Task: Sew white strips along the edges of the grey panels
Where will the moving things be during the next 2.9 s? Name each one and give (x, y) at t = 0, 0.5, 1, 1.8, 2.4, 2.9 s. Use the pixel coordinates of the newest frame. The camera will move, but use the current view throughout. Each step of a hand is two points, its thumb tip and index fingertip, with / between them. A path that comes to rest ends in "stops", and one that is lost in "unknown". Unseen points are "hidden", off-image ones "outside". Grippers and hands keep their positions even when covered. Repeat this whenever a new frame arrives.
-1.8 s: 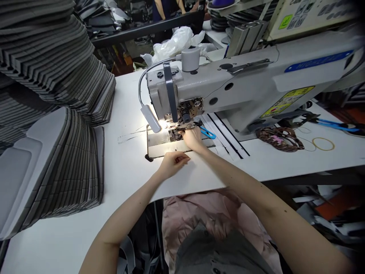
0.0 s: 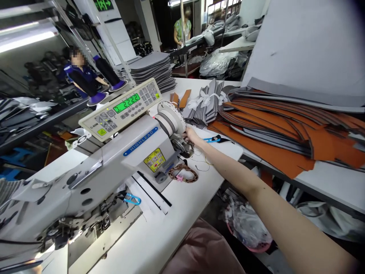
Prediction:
black thread bobbin: hidden hidden (187, 135) (208, 147) (207, 163) hidden

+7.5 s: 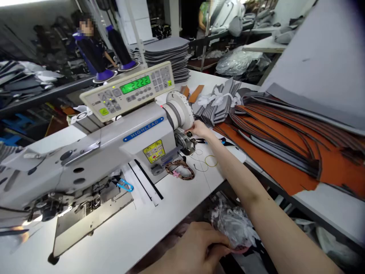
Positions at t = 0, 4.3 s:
left hand: (228, 253)/(235, 258) outside/(192, 273)
right hand: (187, 134)/(188, 132) (189, 138)/(197, 131)

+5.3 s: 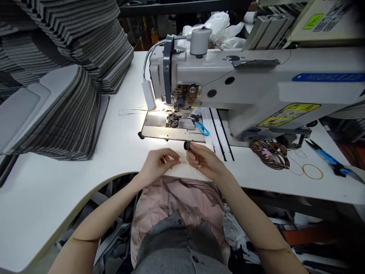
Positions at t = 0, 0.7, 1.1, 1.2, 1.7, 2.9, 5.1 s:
black thread bobbin: (187, 145) (170, 138) (170, 122) (171, 122) (174, 122) (174, 122) hidden
left hand: (181, 161)/(180, 158) (168, 136)/(167, 136) (164, 129)/(169, 122) (164, 128)/(170, 120) (167, 128)/(173, 125) (146, 110)/(144, 116) unknown
right hand: (189, 144)/(191, 151) (172, 139)/(173, 144) (179, 122)/(178, 128) (178, 122)/(178, 128) (180, 125)/(177, 125) (190, 138)/(191, 136) outside

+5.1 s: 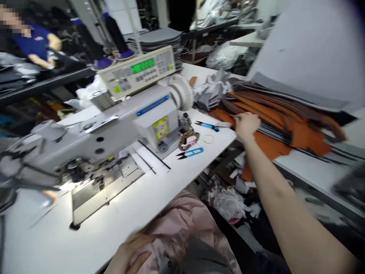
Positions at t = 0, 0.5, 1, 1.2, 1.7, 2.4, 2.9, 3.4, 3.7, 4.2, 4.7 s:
orange fabric strip: (227, 119) (192, 156) (149, 202) (156, 202) outside (104, 241) (120, 263) (119, 254) (121, 255) (117, 257) (118, 249)
grey padded panel: outside outside outside outside outside outside outside (90, 268) (92, 265) (87, 271) (89, 271)

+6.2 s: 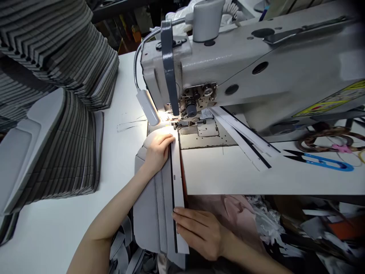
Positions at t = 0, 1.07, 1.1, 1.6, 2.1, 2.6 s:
orange fabric strip: (184, 183) (188, 197) (188, 197) hidden hidden hidden
grey padded panel: (156, 199) (161, 193) (161, 193) (160, 188) (160, 177) (156, 168)
white strip with black edge: (179, 190) (181, 184) (181, 184) (180, 177) (180, 173) (177, 166)
left hand: (168, 142)/(176, 138) (176, 143)/(180, 143) (176, 143)/(180, 143) (172, 146)/(180, 143) (178, 163)/(185, 152) (175, 153)/(183, 144)

